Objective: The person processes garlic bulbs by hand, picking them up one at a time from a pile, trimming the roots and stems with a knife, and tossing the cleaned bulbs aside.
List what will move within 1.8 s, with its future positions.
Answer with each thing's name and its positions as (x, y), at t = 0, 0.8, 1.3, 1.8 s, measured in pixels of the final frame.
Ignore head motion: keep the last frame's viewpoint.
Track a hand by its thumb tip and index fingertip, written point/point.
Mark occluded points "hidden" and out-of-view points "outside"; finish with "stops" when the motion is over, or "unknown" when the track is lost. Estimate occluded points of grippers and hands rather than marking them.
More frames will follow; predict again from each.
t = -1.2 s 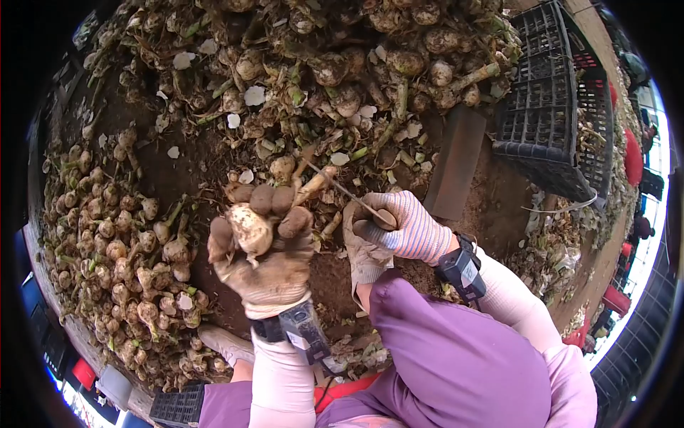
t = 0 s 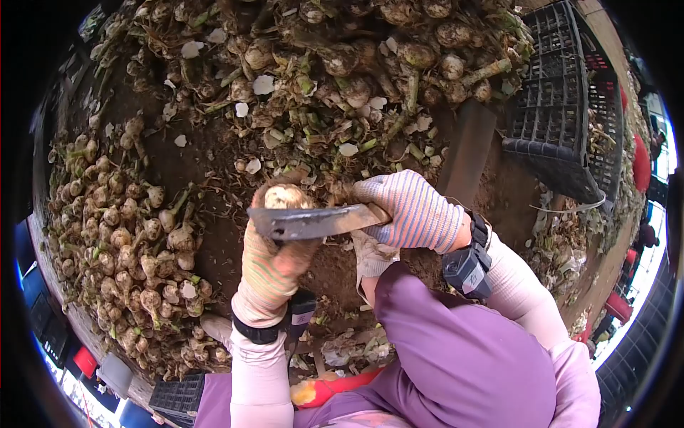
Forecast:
knife with wooden handle: (321, 221) (391, 170) (358, 202) (383, 161)
garlic bulb: (284, 200) (306, 227) (283, 212) hidden
left hand: (310, 230)/(285, 185) (330, 252)/(303, 203) (272, 222)/(293, 178) (214, 146)/(203, 125)
right hand: (365, 225)/(360, 200) (388, 202)/(390, 194) (363, 229)/(362, 216) (374, 204)/(373, 202)

